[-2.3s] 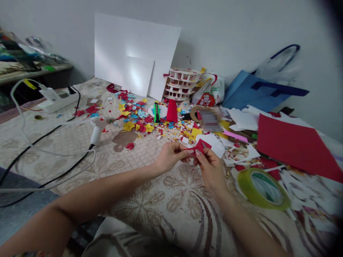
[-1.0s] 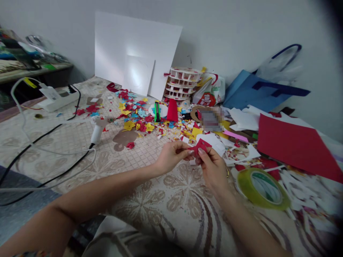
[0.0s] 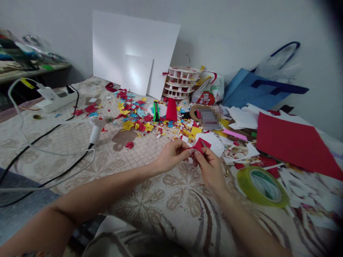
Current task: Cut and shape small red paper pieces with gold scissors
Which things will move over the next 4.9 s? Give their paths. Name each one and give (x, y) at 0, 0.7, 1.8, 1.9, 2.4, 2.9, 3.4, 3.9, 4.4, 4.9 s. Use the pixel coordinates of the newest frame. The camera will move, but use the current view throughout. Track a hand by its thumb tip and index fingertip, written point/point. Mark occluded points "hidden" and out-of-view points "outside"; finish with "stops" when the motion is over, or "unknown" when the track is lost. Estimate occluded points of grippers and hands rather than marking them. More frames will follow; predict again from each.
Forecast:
small red paper piece: (193, 150) (191, 148) (190, 148) (188, 148) (193, 154) (191, 152) (188, 146) (185, 137) (188, 142) (187, 142)
gold scissors: (214, 158) (214, 158) (214, 158) (214, 158) (214, 158) (214, 158) (214, 157) (204, 160) (200, 161) (199, 160)
left hand: (194, 150)/(189, 154) (190, 145)/(184, 151) (192, 149)/(186, 154) (191, 147)/(186, 154) (195, 155)/(191, 160) (193, 153)/(191, 154) (189, 148)/(189, 150) (185, 138)/(188, 139) (190, 142)/(188, 145) (190, 144)/(187, 145)
right hand: (196, 151)/(195, 155) (193, 153)/(190, 158) (200, 151)/(199, 159) (206, 153)/(210, 158) (194, 160)/(197, 164) (202, 154)/(200, 158) (215, 161)/(221, 164) (199, 165)/(197, 164) (199, 166)/(196, 172) (199, 166)/(196, 173)

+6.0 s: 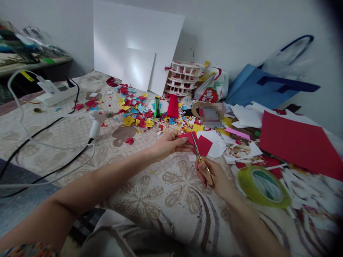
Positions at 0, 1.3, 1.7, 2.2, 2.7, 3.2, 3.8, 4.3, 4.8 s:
small red paper piece: (187, 138) (187, 142) (194, 155) (195, 156) (197, 160) (195, 159) (195, 155) stops
gold scissors: (199, 158) hidden (216, 148) stops
left hand: (189, 140)/(187, 141) (190, 144)/(190, 144) (195, 156)/(192, 158) (197, 155)/(192, 157) (198, 159)/(193, 156) (196, 155)/(192, 155) (188, 159)/(196, 154) (196, 156)/(193, 154) (198, 156)/(193, 155)

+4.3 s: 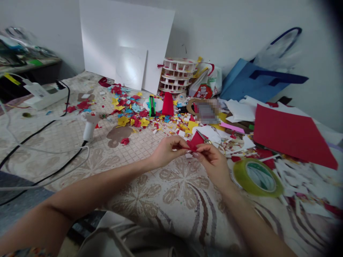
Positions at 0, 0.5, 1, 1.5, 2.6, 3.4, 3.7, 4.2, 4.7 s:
left hand: (191, 152)/(189, 151) (192, 153)/(188, 152) (192, 152)/(186, 151) (192, 151)/(184, 145) (193, 152)/(184, 145) (194, 155)/(188, 147) (192, 151)/(189, 155) (192, 146)/(189, 151) (193, 155)/(190, 156)
right hand: (195, 153)/(197, 152) (195, 152)/(196, 154) (194, 151)/(196, 149) (194, 152)/(194, 151) (192, 153)/(193, 159) (194, 154)/(195, 158) (193, 153)/(194, 157) (195, 151)/(195, 156) (194, 154)/(194, 153)

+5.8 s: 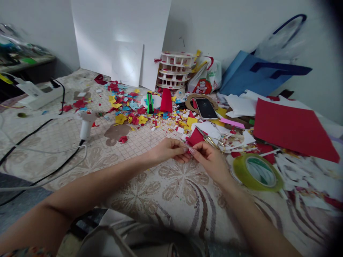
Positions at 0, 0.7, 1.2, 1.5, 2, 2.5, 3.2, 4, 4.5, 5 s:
right hand: (191, 150)/(192, 152) (191, 150)/(191, 155) (192, 150)/(191, 149) (191, 151)/(192, 143) (192, 151)/(193, 143) (195, 151)/(193, 148) (194, 150)/(191, 149) (192, 150)/(192, 149) (192, 148)/(193, 149) (191, 148)/(195, 144)

